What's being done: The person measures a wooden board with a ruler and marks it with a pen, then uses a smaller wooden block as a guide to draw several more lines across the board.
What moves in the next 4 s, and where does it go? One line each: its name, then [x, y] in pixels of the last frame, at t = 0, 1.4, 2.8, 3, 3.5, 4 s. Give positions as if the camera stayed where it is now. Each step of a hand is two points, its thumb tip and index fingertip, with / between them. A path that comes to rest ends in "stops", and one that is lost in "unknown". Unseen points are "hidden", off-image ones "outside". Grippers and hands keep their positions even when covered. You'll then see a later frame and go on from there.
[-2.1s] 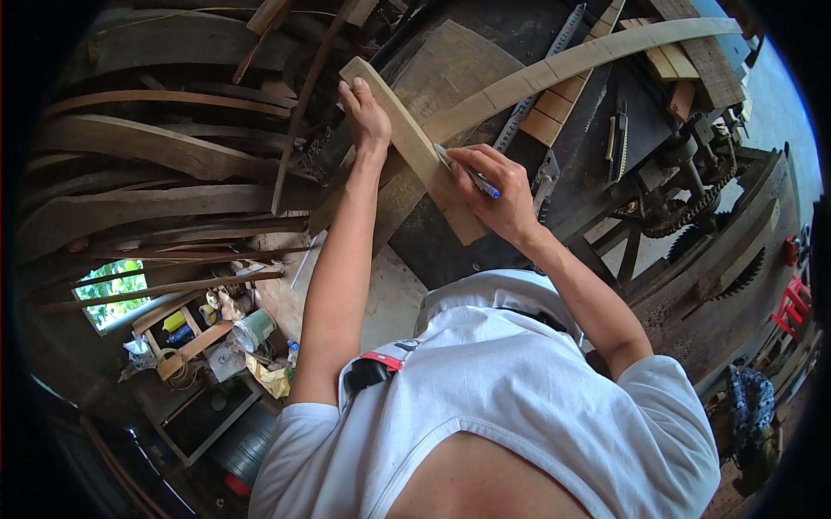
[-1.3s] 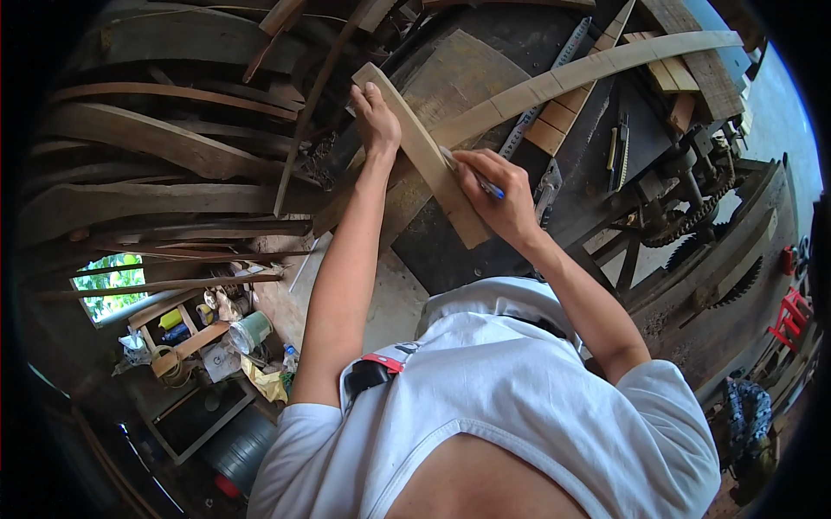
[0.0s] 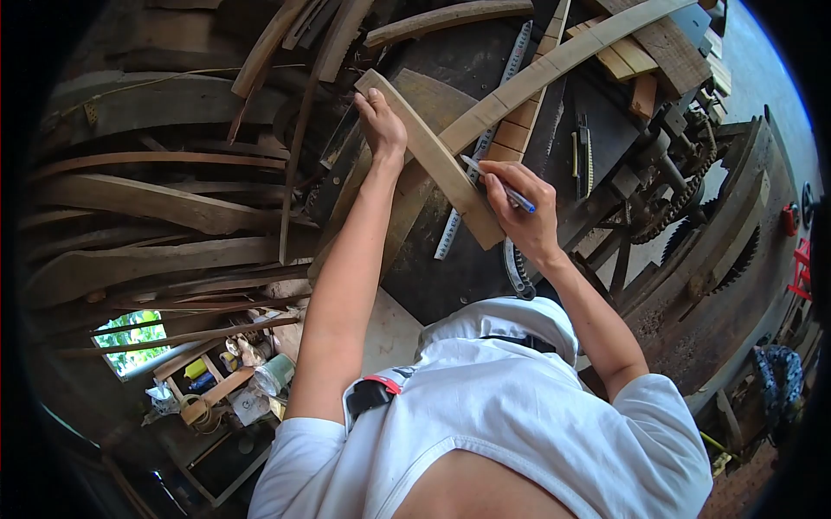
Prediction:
short wooden block: hidden [432, 155] [342, 299] [335, 305] [310, 299] [297, 279]
pen with blue cap: [500, 184] [476, 158] [397, 168] [390, 166] [364, 190] [372, 192]
long curved wooden board with marked lines: [500, 101] [500, 101] [414, 173] [409, 177] stops
right hand: [491, 179]/[487, 166] [469, 159]/[462, 146] [406, 206]/[377, 191] [411, 198]/[376, 185] [384, 223]/[357, 208] [388, 223]/[358, 206]

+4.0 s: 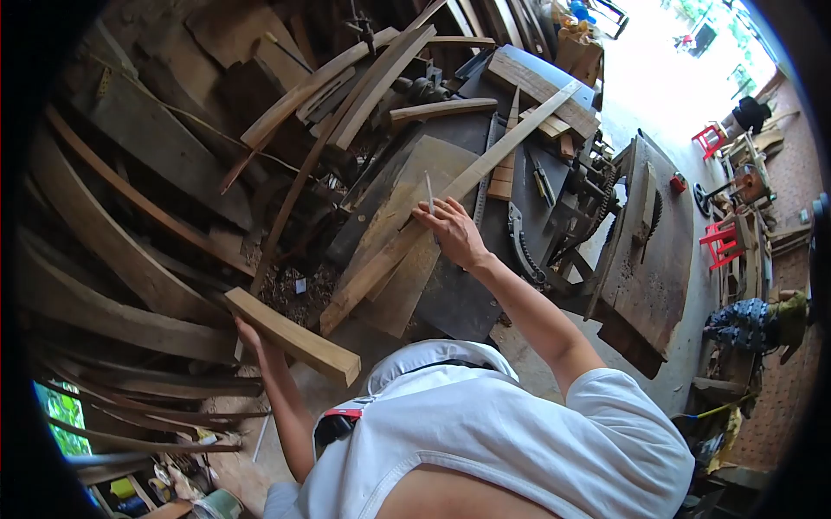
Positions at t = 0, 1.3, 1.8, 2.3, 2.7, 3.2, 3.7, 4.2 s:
short wooden block: [291, 337] [306, 316] [306, 339] [319, 368] [339, 381] [354, 382] [370, 378] [382, 382]
pen with blue cap: [430, 196] [449, 175] [448, 171] [448, 172] [451, 172] [452, 176] [454, 177] [453, 183]
long curved wooden board with marked lines: [451, 193] [468, 177] [466, 178] [461, 187] [454, 192] [453, 194] [458, 188] [465, 180]
left hand: [232, 310]/[244, 300] [249, 285]/[265, 277] [245, 312]/[259, 302] [254, 347]/[269, 337] [267, 364]/[282, 353] [278, 368]/[294, 356] [296, 365]/[312, 355] [308, 374]/[320, 362]
right hand: [437, 226]/[417, 209] [454, 202]/[440, 190] [456, 200]/[442, 191] [461, 200]/[439, 190] [463, 201]/[440, 190] [462, 203]/[441, 192] stops

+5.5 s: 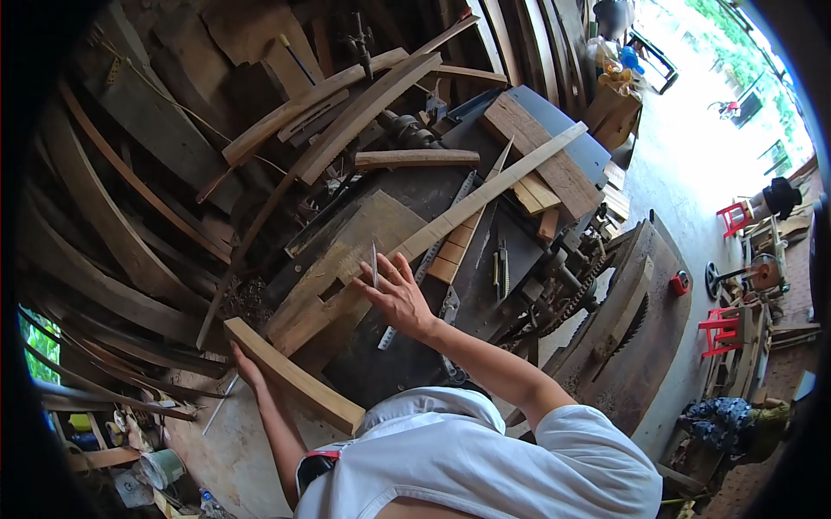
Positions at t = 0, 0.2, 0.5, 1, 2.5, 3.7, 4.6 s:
short wooden block: [291, 378] [301, 369] [309, 366] [317, 358] [319, 355] [317, 358] [301, 355]
pen with blue cap: [374, 265] [374, 265] [375, 263] [377, 263] [442, 215] [414, 227] [400, 211]
long curved wooden board with marked lines: [423, 240] [424, 238] [419, 242] [402, 253] [389, 267] [399, 257] [385, 249]
left hand: [229, 339]/[244, 333] [236, 331]/[251, 327] [243, 326]/[253, 319] [252, 326]/[253, 318] [251, 328]/[250, 320] [243, 331]/[246, 327] [242, 317]/[240, 306]
right hand: [379, 299]/[355, 278] [381, 299]/[355, 279] [382, 297]/[358, 279] [385, 298]/[357, 282] [433, 225]/[426, 196] [425, 264]/[393, 245] [411, 243]/[383, 233]

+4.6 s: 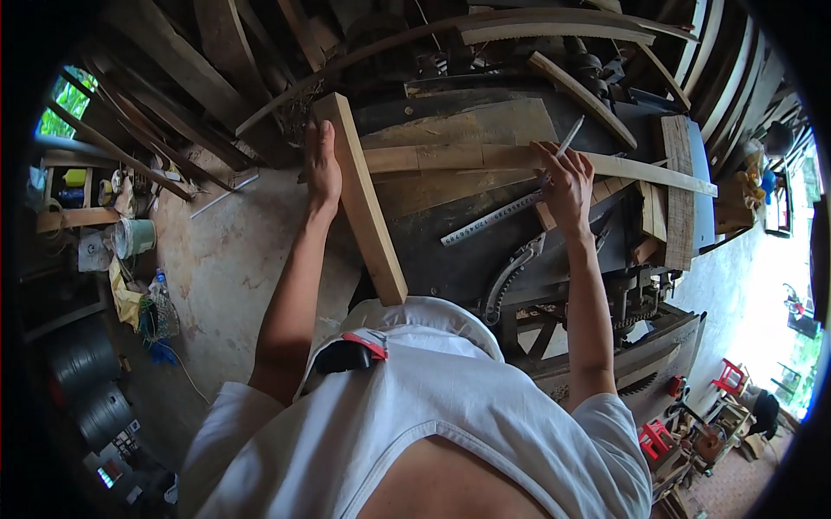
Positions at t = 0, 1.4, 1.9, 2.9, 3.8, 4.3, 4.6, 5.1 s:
short wooden block: [362, 201] [363, 200] [357, 203] [356, 203] [362, 201] [366, 199] [390, 182] [410, 171]
pen with blue cap: [567, 139] [561, 135] [560, 135] [559, 136] [561, 135] [563, 133] [568, 135] [541, 168]
long curved wooden board with marked lines: [526, 158] [522, 155] [530, 156] [554, 159] [524, 156] [521, 153] [518, 157] [512, 155]
left hand: [324, 125]/[325, 112] [329, 121]/[333, 112] [338, 121]/[341, 113] [342, 127]/[353, 118] [330, 125]/[335, 116] [331, 120]/[332, 113] [359, 95]/[363, 85] [387, 88]/[379, 82]
right hand: [552, 173]/[537, 144] [546, 168]/[533, 143] [546, 171]/[535, 141] [543, 169]/[536, 143] [549, 170]/[534, 143] [550, 166]/[534, 138] [549, 169]/[535, 136] [514, 193]/[507, 163]

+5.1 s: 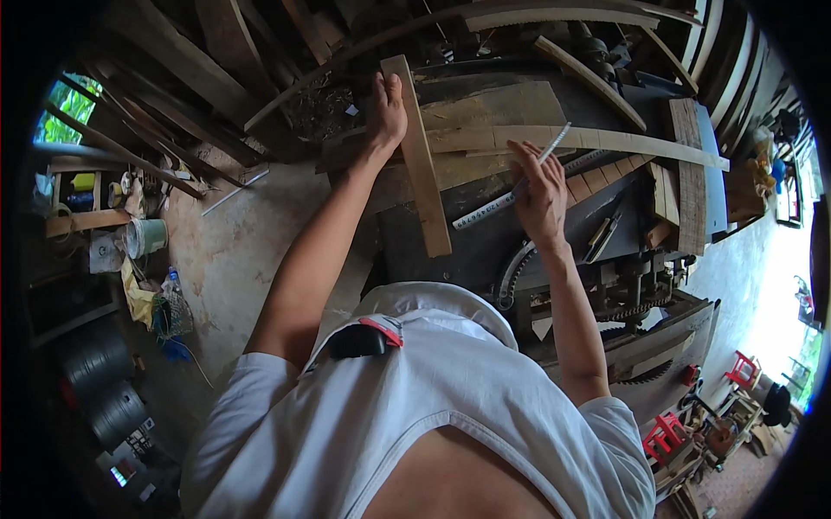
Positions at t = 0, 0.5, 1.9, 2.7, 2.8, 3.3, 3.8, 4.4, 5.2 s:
short wooden block: [419, 156] [419, 156] [419, 156] [420, 154] [420, 154] [421, 154] [336, 179] [311, 192] [412, 154]
pen with blue cap: [551, 147] [478, 181] [451, 179] [446, 165] [445, 166] [472, 200] [610, 118] [558, 101] [578, 116]
long curved wooden board with marked lines: [522, 138] [522, 138] [522, 138] [522, 138] [522, 138] [522, 138] [543, 138] [501, 122] [498, 136]
right hand: [524, 173]/[516, 142] [472, 181]/[473, 157] [450, 173]/[447, 153] [445, 171]/[444, 151] [444, 170]/[443, 150] [470, 206]/[465, 180] [601, 160]/[600, 127] [565, 141]/[554, 109] [573, 150]/[568, 121]

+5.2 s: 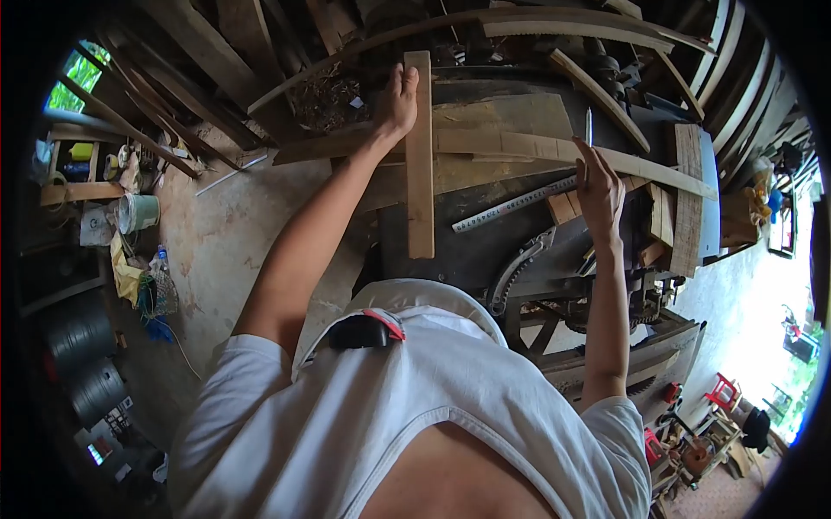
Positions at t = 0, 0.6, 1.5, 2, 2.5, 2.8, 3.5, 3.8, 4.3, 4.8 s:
short wooden block: [419, 153] [422, 156] [423, 155] [424, 156] [425, 155] [424, 156] [425, 155] [423, 155] [491, 148] [477, 149]
pen with blue cap: [588, 132] [471, 179] [452, 166] [452, 174] [450, 161] [450, 159] [450, 161] [491, 204] [539, 207] [532, 193]
left hand: [411, 65]/[398, 60] [416, 72]/[403, 67] [415, 71]/[404, 67] [415, 72]/[402, 66] [417, 70]/[405, 66] [418, 71]/[410, 70] [417, 71]/[404, 68] [419, 67]/[408, 64] [491, 59]/[468, 55] [475, 64]/[455, 59]
right hand: [580, 165]/[578, 137] [471, 184]/[471, 160] [452, 172]/[452, 153] [452, 179]/[450, 157] [452, 170]/[449, 150] [450, 167]/[449, 147] [451, 168]/[450, 150] [492, 212]/[491, 192] [538, 220]/[543, 197] [531, 208]/[536, 182]

